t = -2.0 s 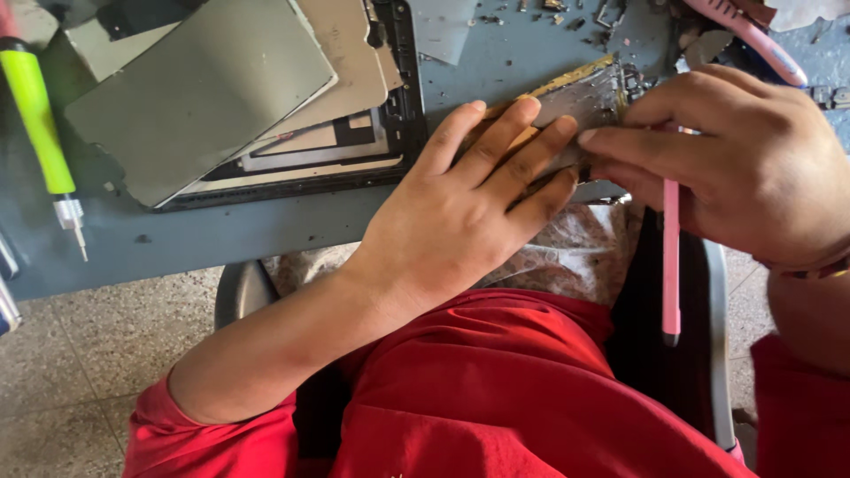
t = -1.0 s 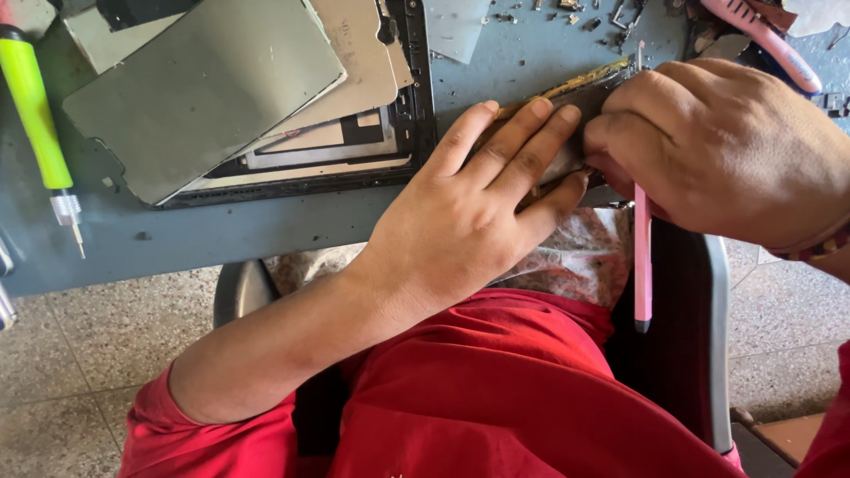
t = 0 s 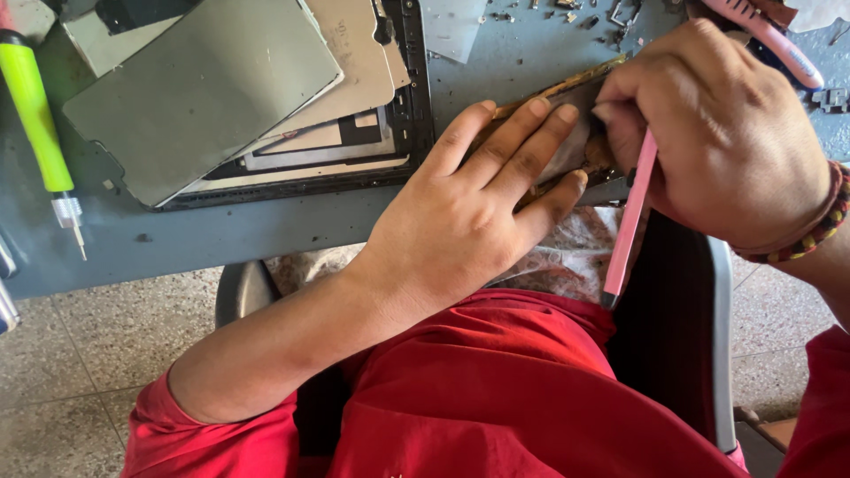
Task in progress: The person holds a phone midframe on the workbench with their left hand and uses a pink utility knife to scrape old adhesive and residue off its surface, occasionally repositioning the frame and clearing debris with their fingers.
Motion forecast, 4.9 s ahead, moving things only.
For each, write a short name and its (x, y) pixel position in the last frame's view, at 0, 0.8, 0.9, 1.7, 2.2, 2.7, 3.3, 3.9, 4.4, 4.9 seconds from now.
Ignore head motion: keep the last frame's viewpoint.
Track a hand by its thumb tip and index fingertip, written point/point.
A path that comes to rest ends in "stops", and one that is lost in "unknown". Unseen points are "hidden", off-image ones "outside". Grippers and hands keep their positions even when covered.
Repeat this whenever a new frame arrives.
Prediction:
pink utility knife: (643, 173) (820, 107) (802, 122) (747, 299) (778, 222) (803, 199) (750, 230) (749, 254) (729, 282) (723, 281)
left hand: (538, 209)/(567, 176) (544, 218)/(574, 174) (553, 235)/(571, 176) (544, 229)/(577, 199) (569, 234)/(594, 212) (485, 155)/(504, 129) (467, 124)/(482, 105) (479, 119)/(461, 112) (484, 124)/(477, 81) (528, 227)/(544, 180)
right hand: (610, 107)/(623, 93) (750, 82)/(728, 80) (723, 85)/(711, 78) (619, 222)/(649, 195) outside/(753, 249) (839, 192)/(786, 172) (645, 203)/(696, 195) (631, 199)/(662, 199) (619, 215)/(644, 213) (607, 235)/(624, 226)

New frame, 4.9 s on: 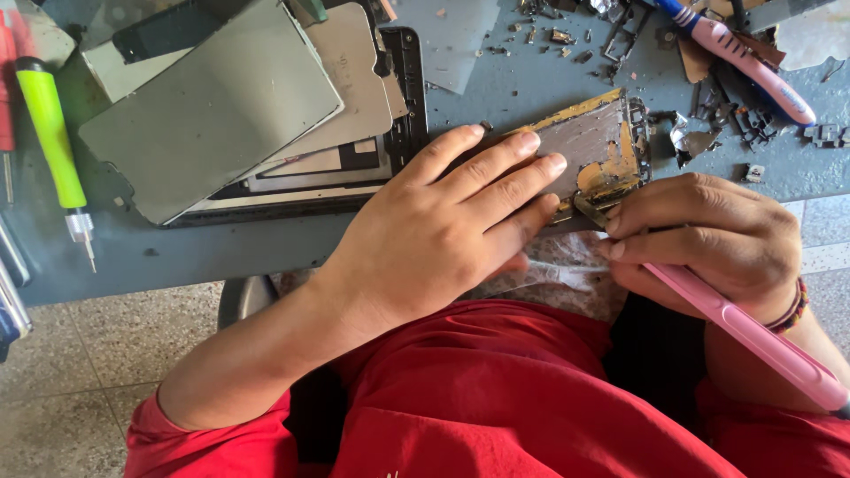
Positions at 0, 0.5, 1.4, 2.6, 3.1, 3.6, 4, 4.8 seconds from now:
pink utility knife: (720, 308) (718, 303) (743, 293) (714, 300) (726, 296) (722, 294) (738, 292) (737, 297)
right hand: (606, 257)/(623, 249) (593, 245)/(613, 237) (596, 237)/(622, 234) (596, 240)/(622, 233) (601, 235)/(629, 231) (598, 231)/(627, 230) (602, 235)/(635, 232) (595, 240)/(619, 235)

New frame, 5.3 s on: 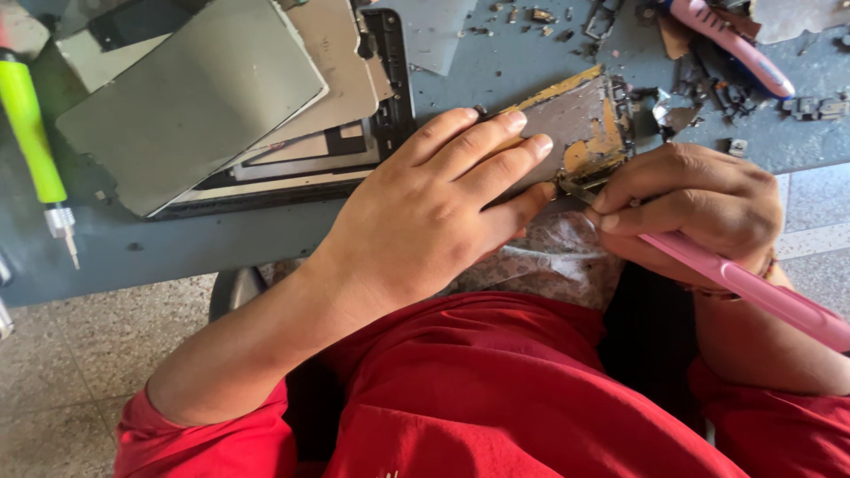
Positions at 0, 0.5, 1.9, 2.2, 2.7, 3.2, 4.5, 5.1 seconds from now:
pink utility knife: (720, 270) (718, 267) (708, 272) (701, 271) (708, 271) (719, 267) (712, 266) (709, 269)

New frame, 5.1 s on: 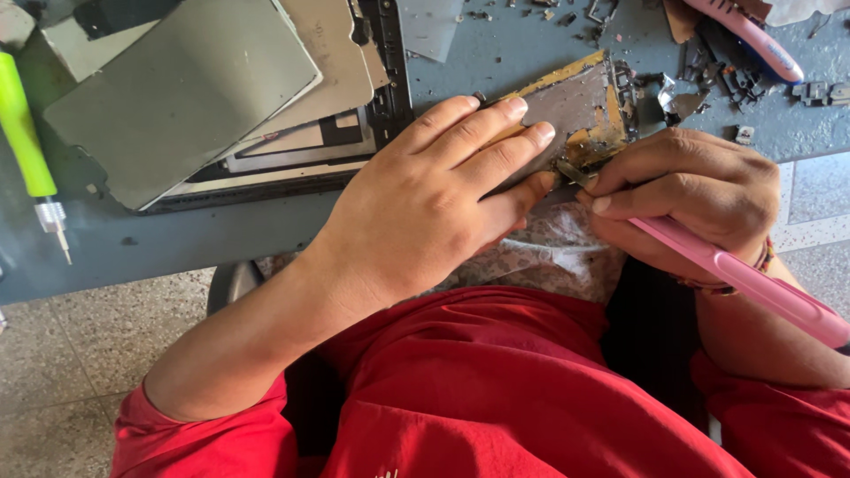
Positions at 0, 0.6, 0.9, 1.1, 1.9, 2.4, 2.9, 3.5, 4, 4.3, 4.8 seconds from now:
pink utility knife: (715, 260) (715, 258) (746, 239) (745, 251) (709, 298) (704, 318) (785, 214) (846, 104) (758, 255) (719, 271) (695, 279)
left hand: (523, 210)/(535, 188) (524, 209)/(532, 190) (518, 210)/(536, 183) (521, 208)/(541, 182) (504, 252)/(519, 240) (521, 248)/(529, 248) (451, 181)/(408, 152) (459, 254)/(447, 216) (537, 221)/(540, 161) (533, 219)/(535, 169) (530, 216)/(541, 172)
right hand: (583, 213)/(609, 204) (588, 206)/(616, 202) (623, 189)/(655, 187) (625, 199)/(662, 192) (582, 291)/(610, 286) (578, 301)/(610, 298) (809, 173)/(760, 200) (780, 78)/(798, 73) (619, 210)/(662, 212) (597, 218)/(619, 211) (587, 219)/(606, 222)

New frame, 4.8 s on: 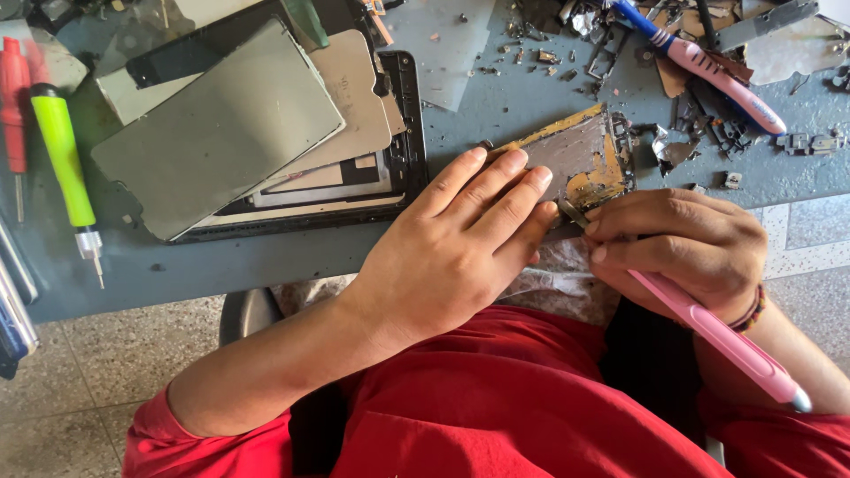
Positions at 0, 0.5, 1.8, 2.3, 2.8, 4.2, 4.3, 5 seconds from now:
pink utility knife: (691, 312) (701, 304) (621, 265) (625, 250) (662, 226) (736, 310) (730, 324) (690, 309)
left hand: (533, 246)/(543, 205) (534, 248)/(543, 205) (533, 241)/(548, 200) (538, 242)/(551, 203) (538, 238)/(548, 204) (535, 251)/(536, 205) (541, 249)/(528, 204) (526, 260)/(532, 237)
right hand: (587, 251)/(605, 254) (593, 250)/(615, 248) (593, 212)/(589, 182) (592, 193)/(592, 167) (613, 156)/(624, 143) (635, 275)/(667, 256) (605, 265)/(638, 262) (616, 229)/(648, 220)

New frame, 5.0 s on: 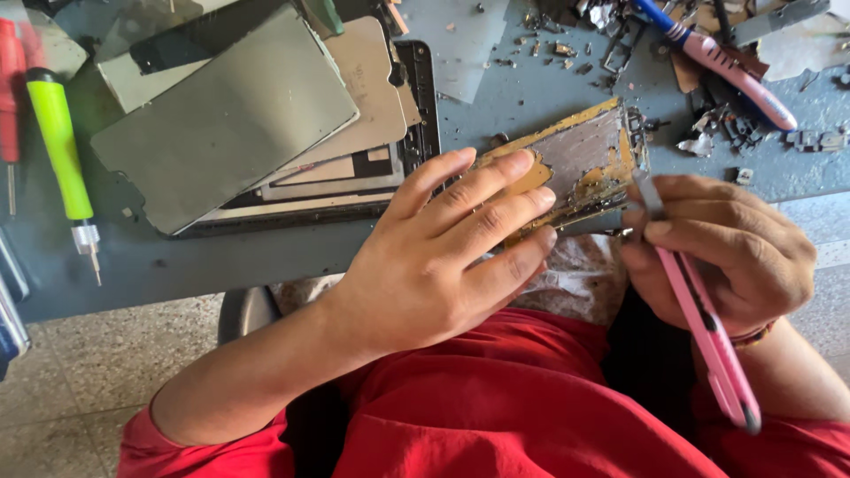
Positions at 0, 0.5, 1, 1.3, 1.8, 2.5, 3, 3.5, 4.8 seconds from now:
pink utility knife: (697, 308) (750, 284) (698, 326) (688, 322) (701, 310) (697, 311) (693, 310) (698, 305) (704, 298)
left hand: (533, 258)/(540, 235) (521, 242)/(534, 208) (522, 244)/(536, 210) (522, 241)/(535, 209) (521, 234)/(532, 209) (521, 236)/(532, 214) (525, 235)/(532, 212) (519, 232)/(533, 210) (517, 230)/(531, 209)
right hand: (621, 229)/(654, 219) (625, 269)/(659, 248) (595, 264)/(611, 263) (582, 261)/(595, 259) (583, 253)/(600, 253) (578, 261)/(598, 259) (578, 260)/(595, 258) (578, 255)/(599, 253) (581, 252)/(602, 246)

